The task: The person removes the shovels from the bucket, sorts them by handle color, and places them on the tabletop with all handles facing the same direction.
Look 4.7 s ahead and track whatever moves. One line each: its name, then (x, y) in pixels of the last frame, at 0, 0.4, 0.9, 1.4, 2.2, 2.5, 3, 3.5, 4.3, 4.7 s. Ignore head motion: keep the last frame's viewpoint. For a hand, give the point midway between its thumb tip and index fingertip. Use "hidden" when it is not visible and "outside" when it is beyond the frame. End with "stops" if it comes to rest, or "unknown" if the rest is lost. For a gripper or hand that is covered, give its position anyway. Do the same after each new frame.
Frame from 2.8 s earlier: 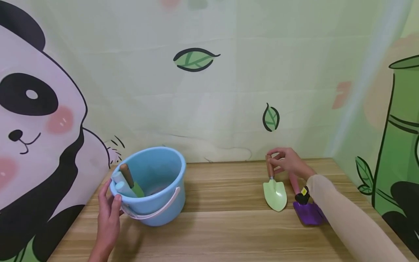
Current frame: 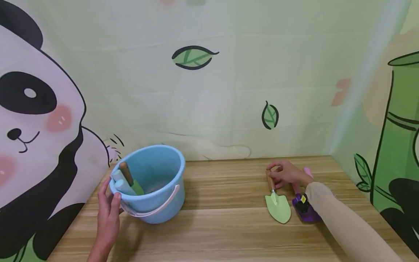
right hand: (260, 169) (261, 169) (261, 166) (260, 160) (246, 153) (237, 148) (219, 139) (206, 134) (184, 131) (174, 133)

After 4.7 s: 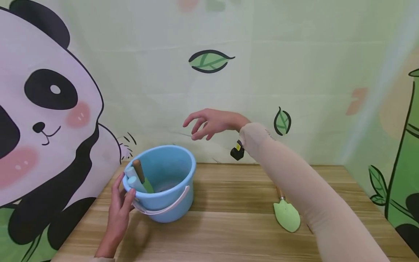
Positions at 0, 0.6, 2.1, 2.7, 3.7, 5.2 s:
right hand: (187, 133) (169, 137) (142, 157) (139, 161) (138, 163) (143, 157)

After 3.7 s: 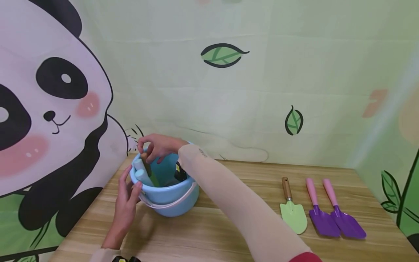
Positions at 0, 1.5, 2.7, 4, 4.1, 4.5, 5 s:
green shovel with wooden handle: (152, 177) (156, 172) (161, 155) (175, 134) (176, 134) (180, 134) (191, 131)
right hand: (146, 157) (150, 151) (157, 132) (171, 107) (172, 106) (176, 105) (188, 101)

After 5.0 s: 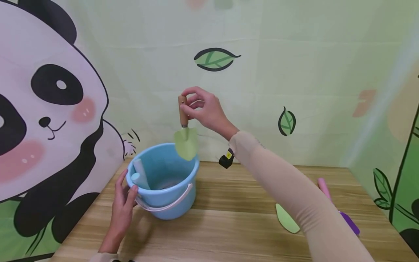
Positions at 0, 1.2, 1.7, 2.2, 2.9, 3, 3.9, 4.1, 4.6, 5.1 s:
green shovel with wooden handle: (185, 133) (236, 131) (251, 136) (259, 145) (262, 158) (262, 160) (263, 181) (263, 185) (264, 190) (264, 197)
right hand: (182, 104) (232, 105) (245, 111) (253, 119) (256, 132) (256, 134) (256, 153) (255, 156) (255, 162) (255, 168)

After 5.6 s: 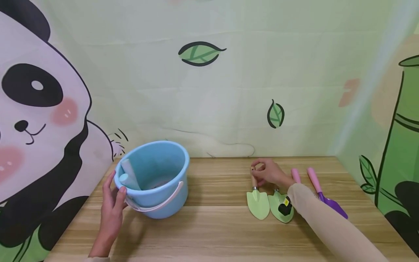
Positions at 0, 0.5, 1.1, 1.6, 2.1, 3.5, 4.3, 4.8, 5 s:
right hand: (246, 166) (246, 168) (246, 168) (247, 168) (248, 165) (241, 155) (224, 145) (212, 140) (207, 140)

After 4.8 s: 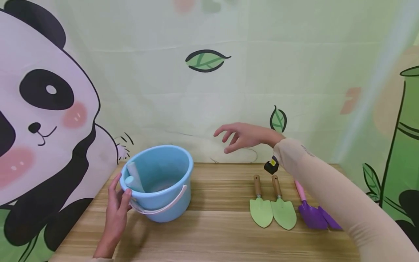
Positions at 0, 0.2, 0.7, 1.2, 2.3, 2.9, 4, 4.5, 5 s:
right hand: (216, 143) (211, 143) (197, 143) (180, 146) (146, 152) (136, 158) (132, 165) stops

